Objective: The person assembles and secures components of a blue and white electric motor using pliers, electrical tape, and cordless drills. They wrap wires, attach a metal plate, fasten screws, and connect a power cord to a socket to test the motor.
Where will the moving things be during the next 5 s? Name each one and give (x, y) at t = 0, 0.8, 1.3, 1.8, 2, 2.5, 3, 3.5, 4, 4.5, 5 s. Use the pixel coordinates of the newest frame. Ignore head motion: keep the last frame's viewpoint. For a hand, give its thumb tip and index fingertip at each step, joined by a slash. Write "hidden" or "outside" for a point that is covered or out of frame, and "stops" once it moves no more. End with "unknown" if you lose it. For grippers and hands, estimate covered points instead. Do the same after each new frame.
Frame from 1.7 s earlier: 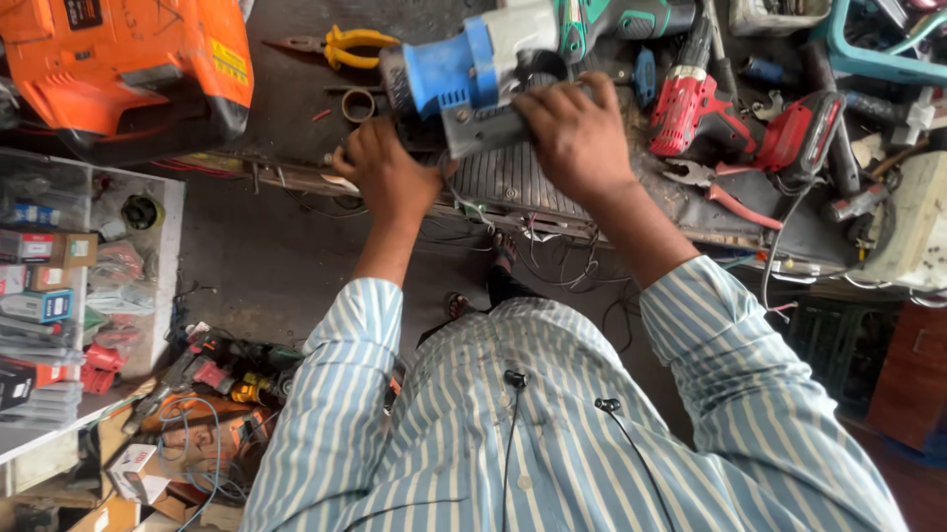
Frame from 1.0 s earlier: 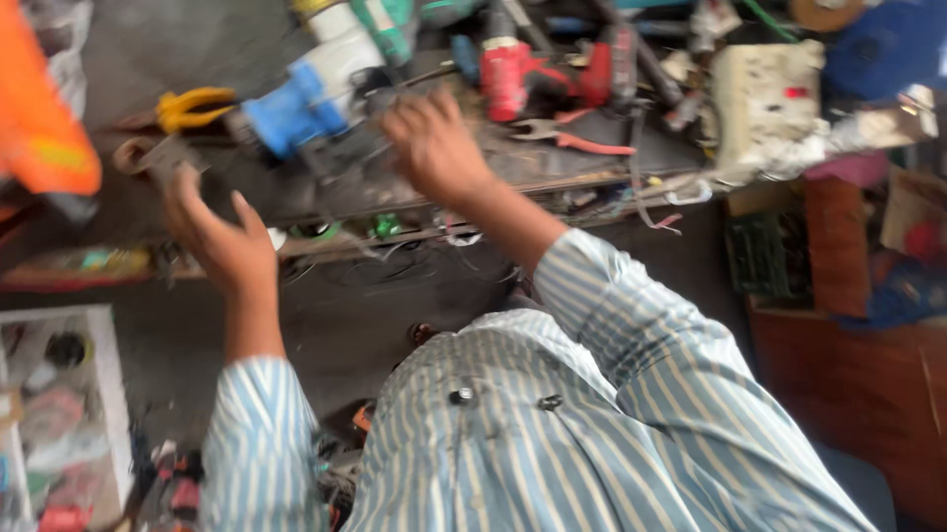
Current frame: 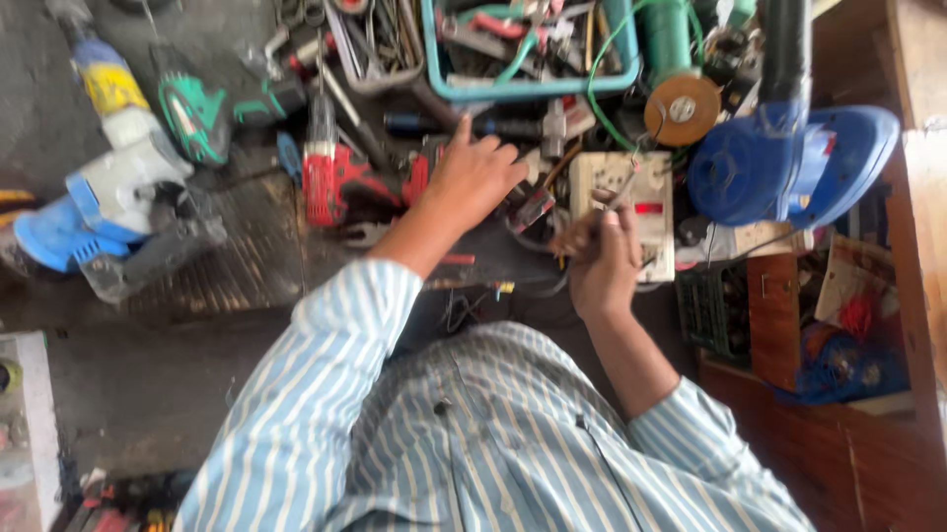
hammer with brown handle: (481, 155) (337, 114) stops
dark power cord with bare ends: (580, 244) (568, 272) (551, 219) (552, 218) (551, 220) (554, 226) (599, 245) (647, 241) (648, 245) (630, 250) (627, 252)
left hand: (508, 168)/(520, 165) (443, 138)/(443, 111) (507, 176)/(511, 172) (514, 183)/(502, 155) (520, 185)/(515, 161) (525, 201)/(516, 194) (523, 201)/(518, 198) (423, 298)/(425, 282) (292, 275)/(290, 262) (229, 246)/(180, 218) (241, 240)/(183, 214)
right hand: (612, 213)/(592, 202) (584, 195)/(584, 174) (534, 212)/(541, 201) (540, 209)/(542, 194) (539, 213)/(541, 196) (542, 218)/(543, 204) (572, 216)/(574, 203) (633, 174)/(639, 169) (640, 184)/(647, 177) (622, 170)/(627, 154) (630, 183)/(635, 185)

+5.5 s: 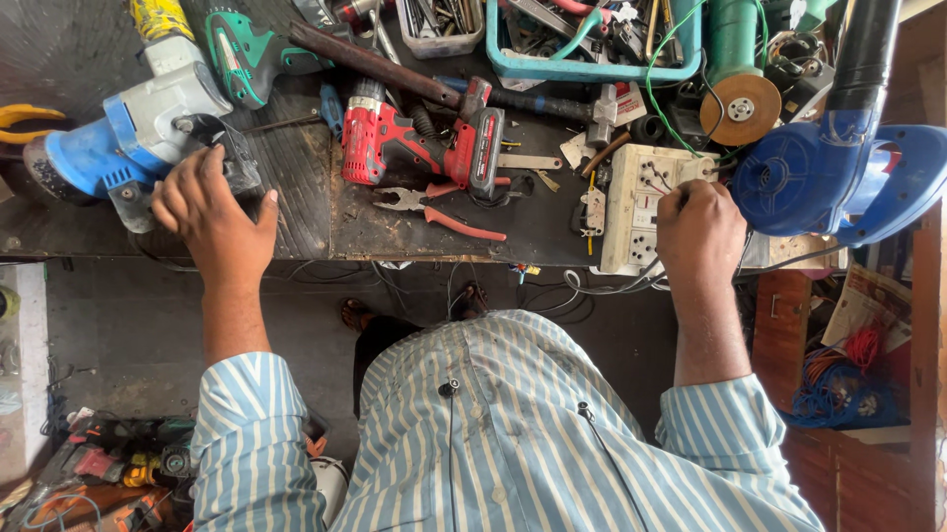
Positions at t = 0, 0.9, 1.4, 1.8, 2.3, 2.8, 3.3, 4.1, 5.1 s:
dark power cord with bare ends: (661, 254) (689, 240) (685, 226) (682, 229) (679, 231) (675, 231) (690, 261) (681, 286) (670, 289)
left hand: (272, 196)/(217, 155) (271, 185)/(213, 140) (249, 171)/(210, 150) (246, 159)/(210, 149) (244, 159)/(212, 153) (246, 160)/(213, 150) (250, 175)/(218, 158) stops
right hand: (681, 190)/(683, 197) (667, 169)/(683, 167) (671, 164)/(682, 159) (668, 166)/(680, 164) (664, 165)/(677, 163) (661, 165)/(671, 164) (679, 212)/(689, 206) (665, 250)/(674, 246) (663, 251)/(671, 253)

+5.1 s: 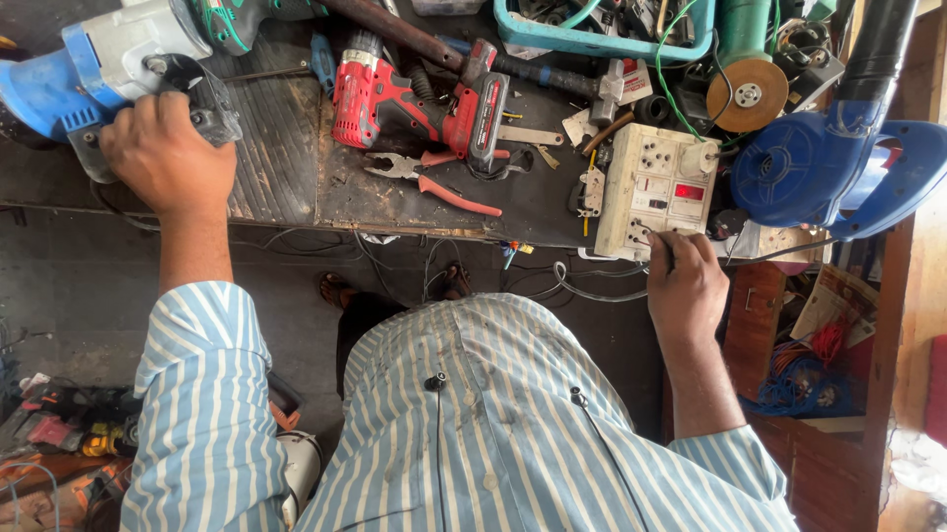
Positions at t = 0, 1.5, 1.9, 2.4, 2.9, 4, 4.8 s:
blue and white electric motor tool: (104, 66) (86, 58) stops
dark power cord with bare ends: (658, 273) (660, 249) stops
left hand: (217, 134)/(185, 111) (221, 110)/(171, 90) (219, 101)/(176, 89) (226, 114)/(178, 93) (225, 108)/(158, 73) (231, 109)/(155, 61) (232, 110)/(155, 60)
right hand: (654, 235)/(662, 237) (645, 216)/(657, 210) stops

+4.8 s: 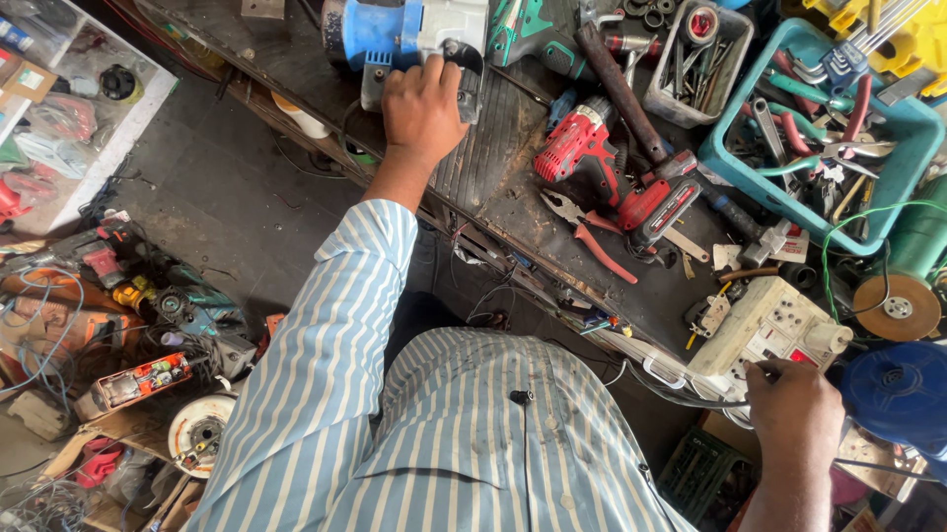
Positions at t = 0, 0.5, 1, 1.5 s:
dark power cord with bare ends: (744, 402) (736, 408) (682, 314) (526, 236)
left hand: (473, 111)/(458, 55) (479, 119)/(466, 47) (583, 339)/(575, 338) (483, 167)/(452, 195)
right hand: (749, 370)/(760, 373) (733, 367)/(746, 362) (788, 293)/(804, 278) (683, 259)/(751, 214)

